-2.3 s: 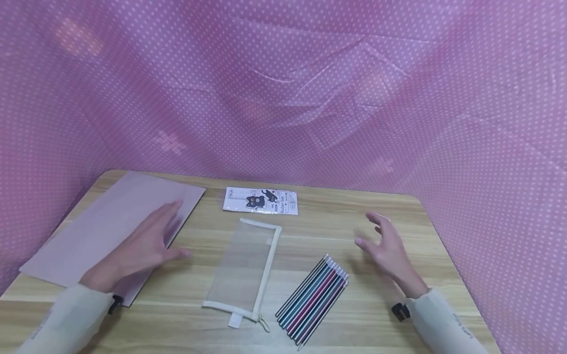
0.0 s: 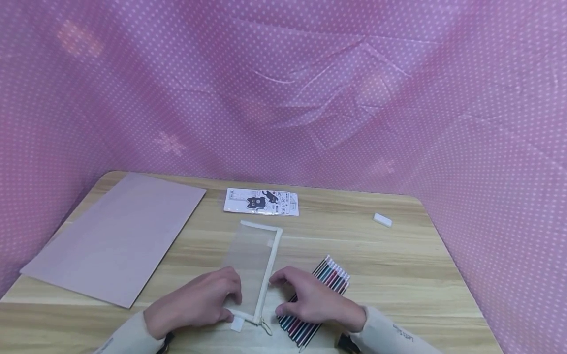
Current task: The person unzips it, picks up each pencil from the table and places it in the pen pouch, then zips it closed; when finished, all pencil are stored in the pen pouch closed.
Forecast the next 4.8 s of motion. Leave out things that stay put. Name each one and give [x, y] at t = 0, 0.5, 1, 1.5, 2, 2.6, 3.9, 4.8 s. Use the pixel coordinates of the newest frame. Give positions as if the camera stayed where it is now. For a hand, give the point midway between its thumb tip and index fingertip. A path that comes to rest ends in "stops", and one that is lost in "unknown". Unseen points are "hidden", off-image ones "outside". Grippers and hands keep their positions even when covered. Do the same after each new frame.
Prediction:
translucent mesh zipper pouch: [246, 270] [248, 270] [255, 263] [260, 257] [259, 257] [252, 258] [266, 251] [269, 251]
left hand: [233, 311] [233, 311] [237, 303] [242, 296] [243, 293] [245, 299] [273, 291] [269, 290]
right hand: [269, 295] [268, 296] [272, 296] [274, 288] [272, 290] [277, 279] [278, 280] [283, 263]

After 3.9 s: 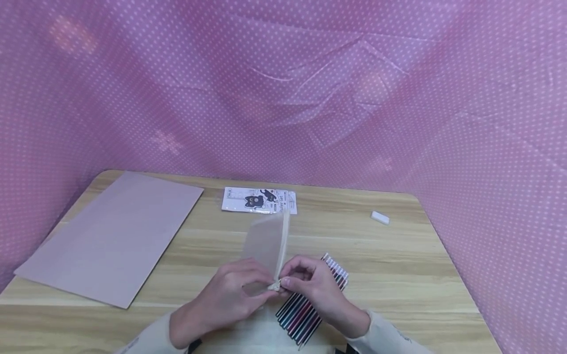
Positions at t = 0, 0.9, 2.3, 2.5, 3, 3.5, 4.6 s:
translucent mesh zipper pouch: [265, 250] [268, 250] [276, 266] [277, 266] [278, 260] [276, 258] [264, 278]
left hand: [272, 290] [269, 289] [273, 312] [273, 313] [271, 304] [269, 298] [277, 261]
right hand: [277, 279] [282, 262] [306, 230] [309, 228] [311, 222] [304, 226] [280, 257]

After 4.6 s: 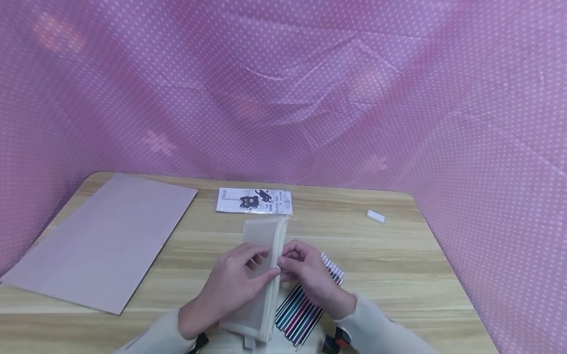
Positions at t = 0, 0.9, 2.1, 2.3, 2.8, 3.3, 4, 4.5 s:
translucent mesh zipper pouch: [260, 280] [258, 277] [253, 270] stops
left hand: [272, 262] [256, 254] [250, 245] stops
right hand: [275, 258] [277, 257] [281, 254] [285, 247] [298, 269] [297, 279] stops

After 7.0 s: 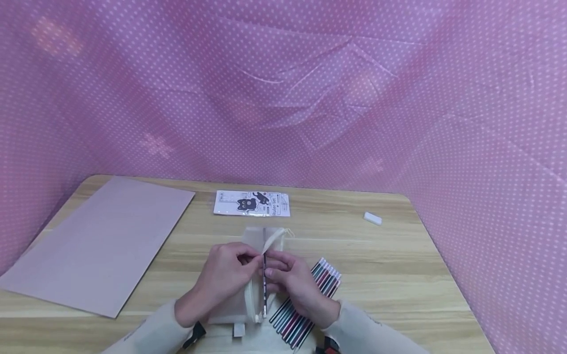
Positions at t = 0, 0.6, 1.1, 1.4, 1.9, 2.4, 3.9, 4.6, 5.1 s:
black striped pencil: [285, 304] [285, 304] [285, 304] [285, 304] [285, 304] [285, 304] [301, 295] [308, 281] [303, 275]
left hand: [258, 259] [255, 255] [249, 249] stops
right hand: [262, 261] [260, 261] [270, 254] [282, 243] [301, 253] [290, 277] [295, 290] [292, 280] [287, 264]

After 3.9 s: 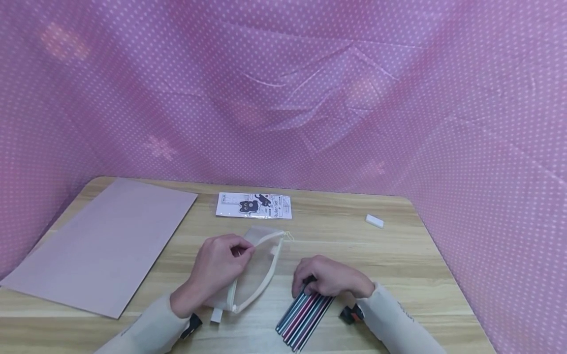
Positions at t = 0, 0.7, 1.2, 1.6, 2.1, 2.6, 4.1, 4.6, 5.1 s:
black striped pencil: [301, 293] [308, 279] [303, 273] [290, 274] [276, 270] [268, 277] hidden hidden hidden
right hand: [296, 292] [294, 282] [288, 266] [277, 260] [267, 257] [262, 260] [277, 250] [300, 239] [293, 268]

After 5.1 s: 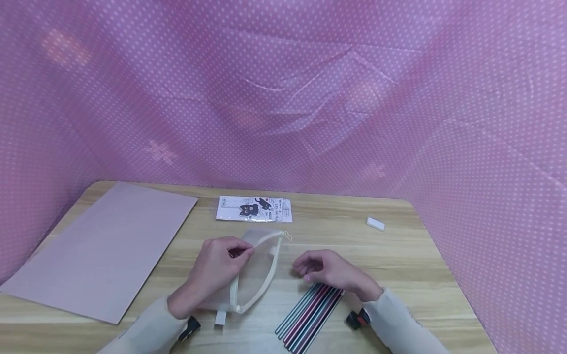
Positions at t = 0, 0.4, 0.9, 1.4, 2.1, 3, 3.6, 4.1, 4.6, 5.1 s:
translucent mesh zipper pouch: [250, 275] [250, 274] [252, 274] [252, 275] [254, 277] [253, 277] [253, 278] [254, 281] [256, 286] [257, 287]
teal striped pencil: [301, 299] [301, 299] [301, 301] [304, 301] [306, 301] [303, 275] [294, 297] [283, 288] [270, 282] [268, 284]
left hand: [250, 250] [250, 251] [251, 252] [251, 252] [253, 254] [253, 255] [254, 256] [256, 259] [261, 263] [264, 264]
right hand: [294, 272] [292, 291] [296, 304] [297, 305] [299, 304] [290, 267] [277, 284] [274, 268] [268, 264] [267, 265]

